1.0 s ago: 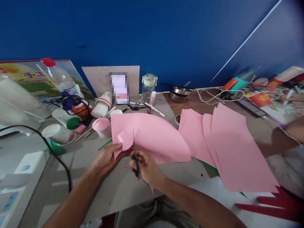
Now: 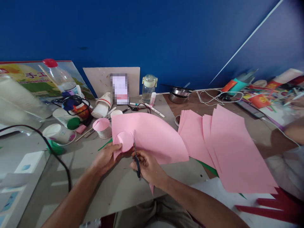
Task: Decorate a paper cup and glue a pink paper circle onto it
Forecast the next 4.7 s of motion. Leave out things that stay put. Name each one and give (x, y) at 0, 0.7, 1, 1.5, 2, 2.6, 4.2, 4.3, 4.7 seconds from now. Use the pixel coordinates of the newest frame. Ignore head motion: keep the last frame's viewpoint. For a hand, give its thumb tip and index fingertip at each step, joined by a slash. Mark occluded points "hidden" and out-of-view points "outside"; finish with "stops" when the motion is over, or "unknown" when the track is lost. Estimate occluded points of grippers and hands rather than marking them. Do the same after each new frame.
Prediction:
black-handled scissors: (136, 156) (137, 153) (137, 152) (139, 152) (141, 152) (139, 153) hidden (141, 151) (142, 150)

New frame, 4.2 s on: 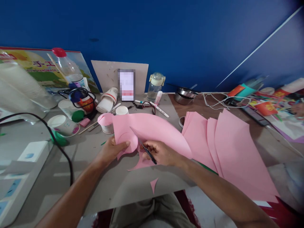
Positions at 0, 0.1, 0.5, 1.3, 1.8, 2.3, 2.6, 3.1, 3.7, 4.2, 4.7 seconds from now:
black-handled scissors: hidden (145, 148) (146, 148) (147, 147) (146, 146) (147, 146) (161, 145) (133, 120) (156, 104) (161, 124) (154, 125)
pink paper sheet with curved cutouts: (155, 132) (155, 133) (155, 132) (151, 129) (150, 129) (151, 128) (149, 141) (155, 146) (143, 152) (141, 165) (144, 166)
pink paper circle: (128, 142) (128, 143) (128, 141) (128, 143) (128, 143) (128, 143) (127, 142) (128, 148) (127, 118) (130, 130) (128, 133)
left hand: (131, 142)/(130, 141) (131, 142)/(130, 141) (129, 138)/(130, 137) (129, 139)/(129, 142) (129, 139)/(129, 141) (128, 139)/(129, 141) (128, 138)/(129, 141) (130, 143)/(124, 152) (113, 136)/(124, 130) (125, 133)/(127, 134) (122, 137)/(124, 143)

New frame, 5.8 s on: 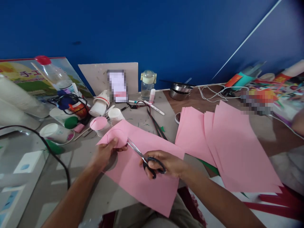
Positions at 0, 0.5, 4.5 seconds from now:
black-handled scissors: (143, 158) (144, 155) (136, 154)
pink paper sheet with curved cutouts: (143, 172) (144, 172) (149, 171)
left hand: (121, 138)/(121, 149) (119, 139)/(110, 152) (123, 141)/(123, 144)
right hand: (148, 162)/(142, 165) (144, 159)/(142, 161) (133, 160)/(134, 156)

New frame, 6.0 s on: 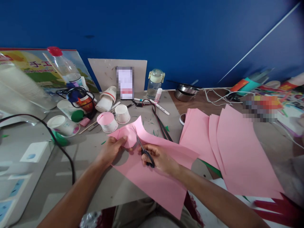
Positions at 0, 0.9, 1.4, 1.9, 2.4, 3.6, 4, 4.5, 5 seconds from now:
pink paper sheet with curved cutouts: (154, 171) (156, 171) (157, 172) (158, 172) (160, 173) stops
pink paper circle: (127, 137) (128, 139) (128, 139) (129, 140) (128, 140) (130, 142) stops
right hand: (140, 154)/(140, 153) (140, 155)/(140, 152) (143, 156)/(142, 153) (143, 157)/(143, 154) (145, 158)/(145, 155) (145, 159)/(145, 155) (145, 157)/(145, 155) stops

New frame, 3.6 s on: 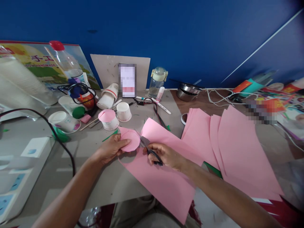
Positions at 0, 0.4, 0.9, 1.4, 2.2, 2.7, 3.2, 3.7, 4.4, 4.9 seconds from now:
left hand: (133, 140)/(128, 145) (132, 138)/(129, 144) (133, 139)/(128, 146) (133, 139)/(128, 145) (133, 140)/(130, 144) (133, 139)/(132, 142) (132, 139)/(133, 141) stops

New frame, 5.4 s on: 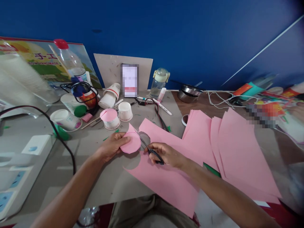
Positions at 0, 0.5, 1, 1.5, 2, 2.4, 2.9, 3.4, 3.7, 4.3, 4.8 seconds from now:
black-handled scissors: (149, 149) (150, 149) (150, 149) (151, 150) (152, 151) (152, 150) (149, 149) (151, 142) (146, 143) (147, 146) (146, 146)
pink paper circle: (131, 142) (130, 142) (129, 142) (129, 143) (129, 144) (129, 146) (129, 149) (133, 135) (129, 133) (128, 135) (127, 135)
left hand: (132, 138)/(133, 139) (132, 138)/(133, 139) (133, 136)/(133, 138) (133, 136)/(134, 138) (133, 138)/(133, 140) (134, 140)/(134, 143) (135, 143)/(135, 146) (131, 134)/(133, 135) (132, 135)/(134, 132) (133, 135)/(132, 138) (132, 135)/(131, 137)
right hand: (147, 157)/(147, 154) (147, 157)/(146, 154) (148, 158)/(148, 154) (150, 159)/(149, 155) (152, 159)/(151, 157) (151, 159)/(149, 155) (148, 159)/(148, 155) (149, 148)/(148, 147) (144, 148)/(144, 147) (144, 151)/(145, 148) (142, 150)/(143, 149)

